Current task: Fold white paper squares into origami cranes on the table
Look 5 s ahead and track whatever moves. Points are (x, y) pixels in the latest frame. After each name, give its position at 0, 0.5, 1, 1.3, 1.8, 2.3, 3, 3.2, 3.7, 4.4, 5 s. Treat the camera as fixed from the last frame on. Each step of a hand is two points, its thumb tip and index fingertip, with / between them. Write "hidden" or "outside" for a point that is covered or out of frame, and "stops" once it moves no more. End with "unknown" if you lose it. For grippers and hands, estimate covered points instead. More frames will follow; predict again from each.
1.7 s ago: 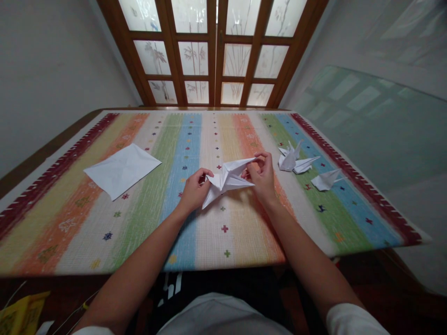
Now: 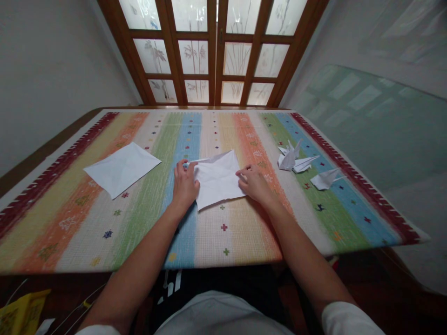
white origami paper sheet: (218, 180) (220, 181) (220, 182) (218, 183) (218, 184) (139, 164) stops
white paper crane: (287, 162) (287, 162) (287, 162) (287, 162) (287, 162) (288, 159) (217, 169) (216, 172) (222, 175) (223, 179) (223, 179)
left hand: (194, 180)/(197, 163) (207, 185)/(213, 173) (217, 189)/(212, 171) (200, 176)/(201, 174) (194, 174)/(194, 171) (116, 173)/(107, 166) (219, 165)/(218, 169) (214, 167)/(214, 171) (220, 176)/(219, 169) (220, 183)/(223, 179) (231, 186)/(218, 176)
right hand: (242, 179)/(234, 175) (223, 209)/(218, 178) (223, 189)/(225, 172) (223, 193)/(225, 172) (233, 190)/(231, 166) (286, 162)/(290, 158) (229, 173)/(226, 172) (229, 175)/(227, 178) (225, 180)/(227, 169) (229, 178)/(230, 179) (228, 175)/(225, 175)

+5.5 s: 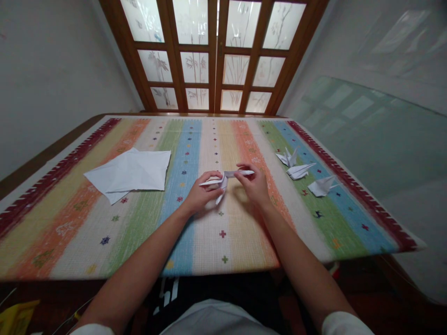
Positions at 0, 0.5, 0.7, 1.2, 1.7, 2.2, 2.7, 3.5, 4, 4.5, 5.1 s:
white paper crane: (223, 181) (228, 181) (228, 182) (233, 183) (226, 191) (223, 186) (218, 183) (223, 186) (223, 188) (221, 189) (219, 190)
left hand: (225, 192)/(221, 179) (226, 190)/(222, 179) (227, 193)/(221, 179) (224, 189)/(226, 181) (218, 182)/(214, 180) (226, 188)/(222, 187) (217, 179)/(218, 176) (221, 184)/(222, 185) (223, 186)/(221, 184) (226, 189)/(219, 183) (225, 183)/(216, 188)
right hand: (233, 173)/(236, 167) (232, 175)/(232, 169) (231, 174)/(228, 176) (228, 179)/(228, 180) (222, 182)/(226, 184) (222, 181)/(228, 184) (217, 192)/(218, 181) (219, 188)/(225, 186) (219, 187)/(224, 185) (222, 187)/(223, 181) (219, 194)/(221, 188)

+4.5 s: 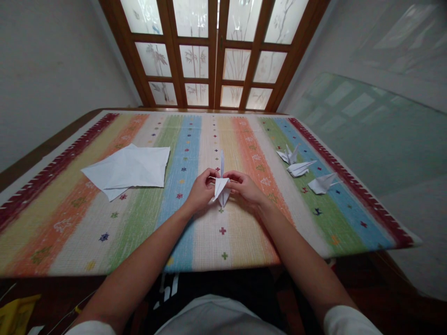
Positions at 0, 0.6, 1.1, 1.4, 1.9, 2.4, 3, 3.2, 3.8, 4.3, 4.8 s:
white paper crane: (221, 186) (219, 187) (223, 186) (222, 182) (219, 179) (223, 179) (223, 180) (223, 179) (224, 178) stops
left hand: (226, 186)/(219, 180) (225, 180)/(216, 184) (224, 182)/(220, 183) (224, 183)/(216, 177) (222, 179)/(217, 180) (225, 181)/(224, 179) (217, 175)/(218, 175) (215, 177)/(217, 175) (216, 174)/(215, 175) (222, 181)/(218, 175) (223, 181)/(216, 178)
right hand: (222, 184)/(223, 178) (219, 191)/(221, 185) (220, 190)/(226, 183) (221, 185)/(222, 179) (223, 181)/(228, 180) (223, 179)/(225, 180) (225, 177)/(228, 177) (225, 177)/(227, 177) (228, 176)/(228, 169) (224, 181)/(226, 178) (223, 192)/(225, 178)

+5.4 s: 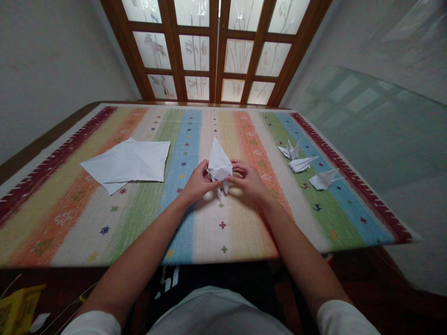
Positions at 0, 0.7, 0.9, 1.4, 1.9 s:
left hand: (224, 183)/(216, 168) (225, 187)/(227, 173) (223, 184)/(224, 172) (214, 178)/(218, 169) (217, 183)/(225, 176)
right hand: (225, 179)/(227, 172) (232, 169)/(230, 167) (232, 167)/(225, 165) (231, 172)/(236, 175) (233, 177)/(231, 175)

